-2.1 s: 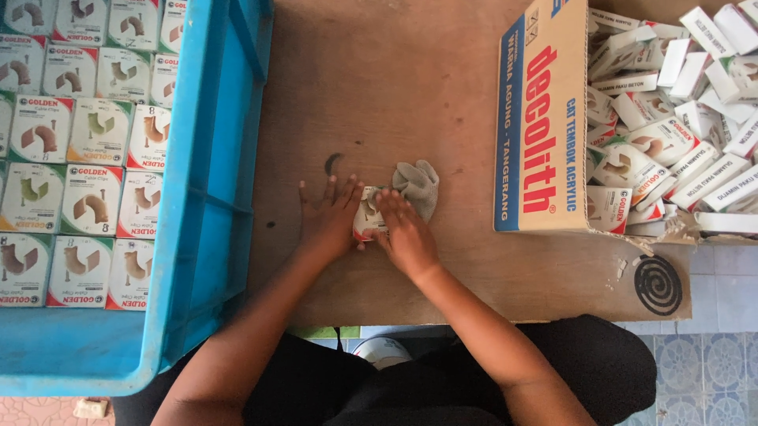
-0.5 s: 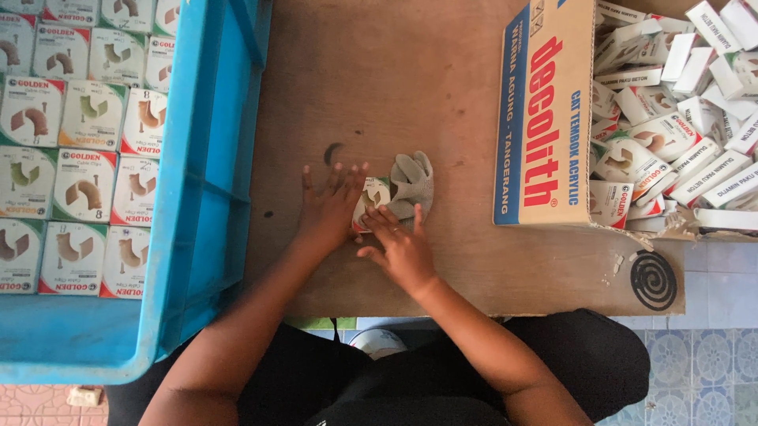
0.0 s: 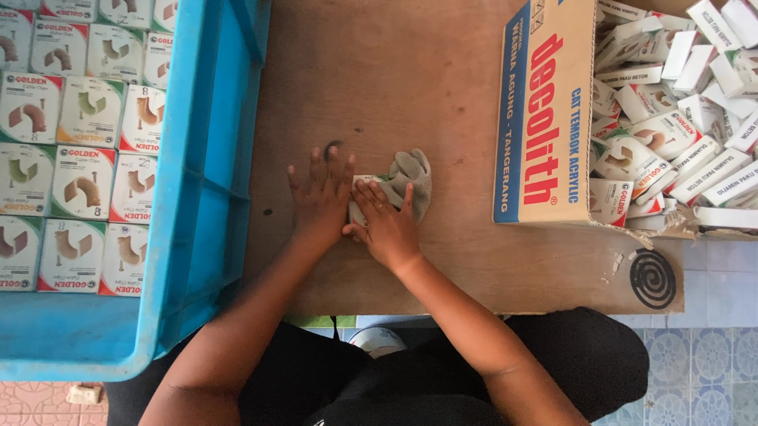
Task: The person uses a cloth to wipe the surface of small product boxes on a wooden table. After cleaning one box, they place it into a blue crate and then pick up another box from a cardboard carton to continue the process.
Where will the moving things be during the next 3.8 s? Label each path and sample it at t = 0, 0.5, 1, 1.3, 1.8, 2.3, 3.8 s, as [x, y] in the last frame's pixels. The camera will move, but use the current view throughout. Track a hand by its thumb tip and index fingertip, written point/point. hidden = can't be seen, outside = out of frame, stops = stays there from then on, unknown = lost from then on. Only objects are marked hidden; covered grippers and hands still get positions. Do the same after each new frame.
left hand: [348, 225]/[351, 158] [353, 233]/[347, 161] [356, 231]/[350, 161] [357, 234]/[353, 163] [359, 238]/[356, 171] stops
right hand: [341, 227]/[353, 187] [336, 233]/[353, 187] [348, 221]/[359, 184] [349, 227]/[363, 188] [362, 205]/[372, 173] [354, 225]/[369, 187] [351, 226]/[368, 185]

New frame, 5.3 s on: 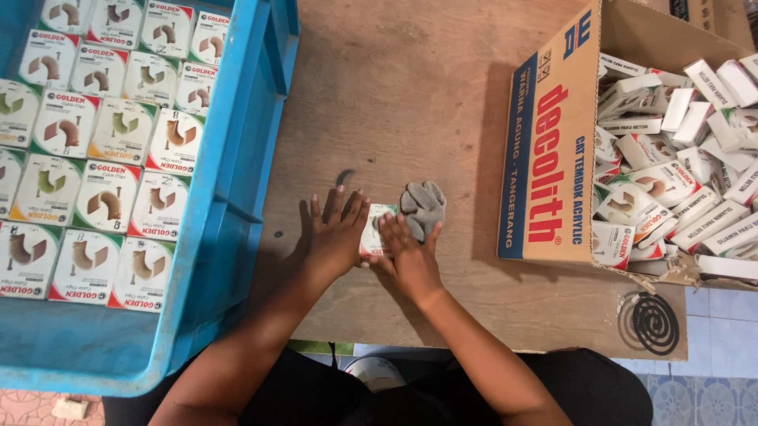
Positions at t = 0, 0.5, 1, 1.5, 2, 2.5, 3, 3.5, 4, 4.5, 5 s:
grey glove used as wiping cloth: [420, 211] [416, 220] [412, 214] [416, 207] [420, 206] [419, 216] [419, 218] [410, 224] [413, 222] stops
right hand: [366, 259]/[380, 220] [359, 289]/[367, 249] [356, 275]/[357, 233] [358, 240]/[366, 204] [369, 249]/[382, 211] [365, 290]/[382, 240] [361, 292]/[376, 245] [344, 300]/[356, 242] [348, 293]/[361, 234] [348, 277]/[360, 231] [354, 290]/[360, 237]

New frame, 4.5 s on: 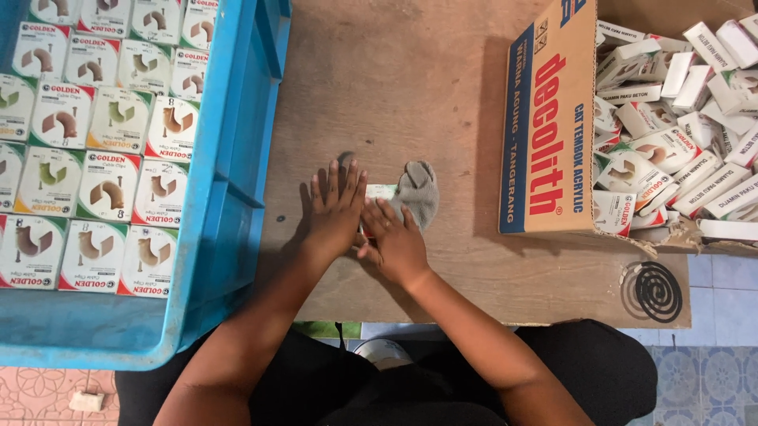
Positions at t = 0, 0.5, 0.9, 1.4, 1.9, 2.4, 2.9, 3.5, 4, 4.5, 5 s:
right hand: [351, 256]/[361, 211] [358, 268]/[362, 216] [373, 253]/[379, 209] [349, 240]/[363, 199] [370, 220]/[379, 185] [373, 276]/[381, 229] [359, 269]/[363, 227] [354, 236]/[362, 205] [372, 225]/[381, 187] [379, 224]/[384, 191] [364, 214]/[373, 183]

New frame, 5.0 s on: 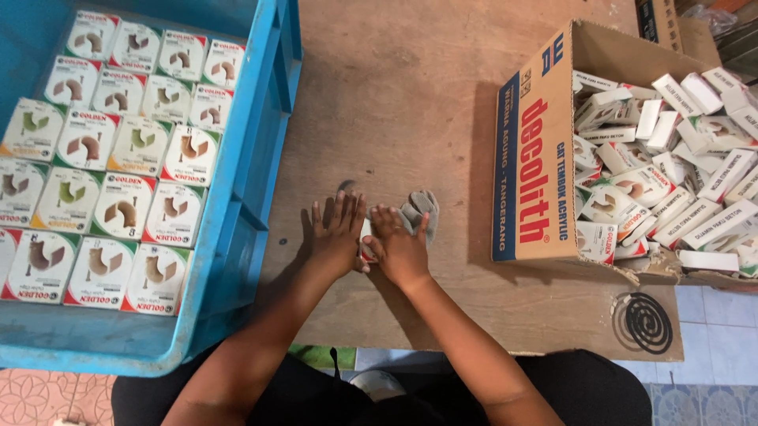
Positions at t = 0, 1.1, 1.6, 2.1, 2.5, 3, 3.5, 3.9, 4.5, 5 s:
right hand: [363, 238]/[372, 210] [362, 257]/[373, 225] [350, 287]/[355, 248] [363, 291]/[367, 252] [352, 262]/[360, 231] [359, 244]/[368, 212] [370, 260]/[382, 222] [375, 280]/[383, 241] [360, 268]/[372, 233] [350, 247]/[363, 216]

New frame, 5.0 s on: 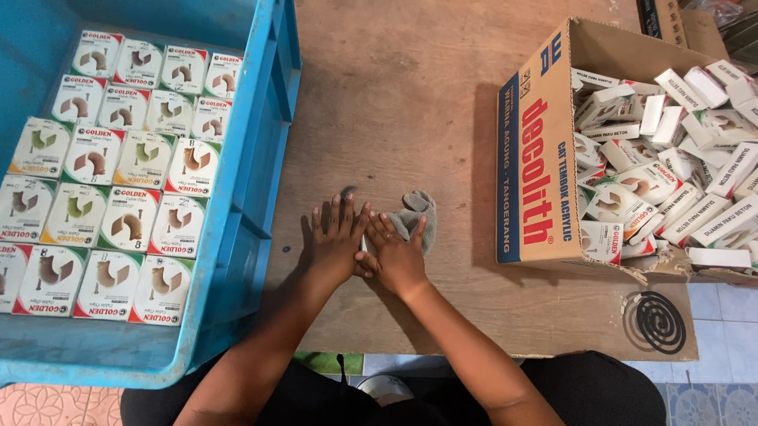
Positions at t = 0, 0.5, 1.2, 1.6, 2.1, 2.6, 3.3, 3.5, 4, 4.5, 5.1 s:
right hand: [352, 254]/[364, 222] [352, 256]/[362, 223] [383, 291]/[385, 264] [368, 289]/[367, 263] [363, 243]/[370, 214] [378, 299]/[387, 258] [364, 268]/[368, 234] [356, 260]/[364, 231] [362, 252]/[370, 221] [384, 287]/[386, 257] [357, 272]/[364, 239]

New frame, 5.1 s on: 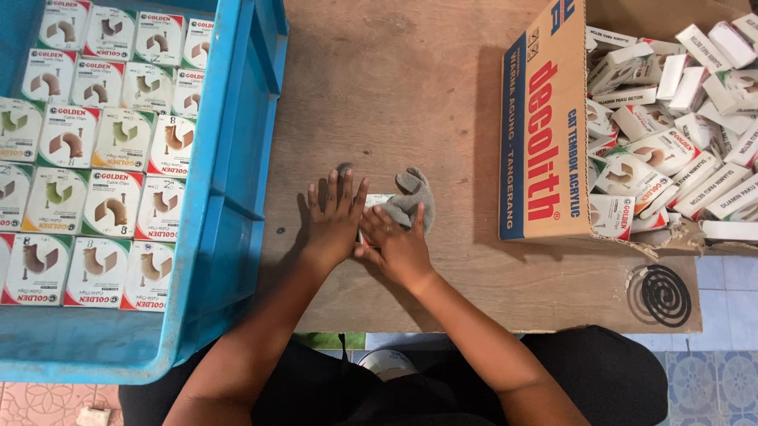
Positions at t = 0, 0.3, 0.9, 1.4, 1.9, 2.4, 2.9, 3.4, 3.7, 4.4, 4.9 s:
grey glove used as wiping cloth: [411, 202] [410, 198] [423, 190] [421, 194] stops
left hand: [364, 254]/[366, 180] [365, 251]/[364, 180] [368, 256]/[371, 187] [367, 250]/[373, 191] [375, 230]/[385, 184] [371, 215]/[375, 202] [373, 259]/[370, 209] [375, 255]/[369, 202] [370, 249]/[370, 203] [366, 253]/[359, 196] [368, 255]/[363, 198]
right hand: [352, 253]/[359, 218] [352, 240]/[357, 210] [385, 207]/[399, 178] [383, 253]/[384, 189] [381, 236]/[394, 187] [385, 218]/[379, 198] [382, 257]/[374, 227] [382, 254]/[377, 211] [389, 233]/[386, 194] [390, 203]/[380, 197] [376, 248]/[374, 216]

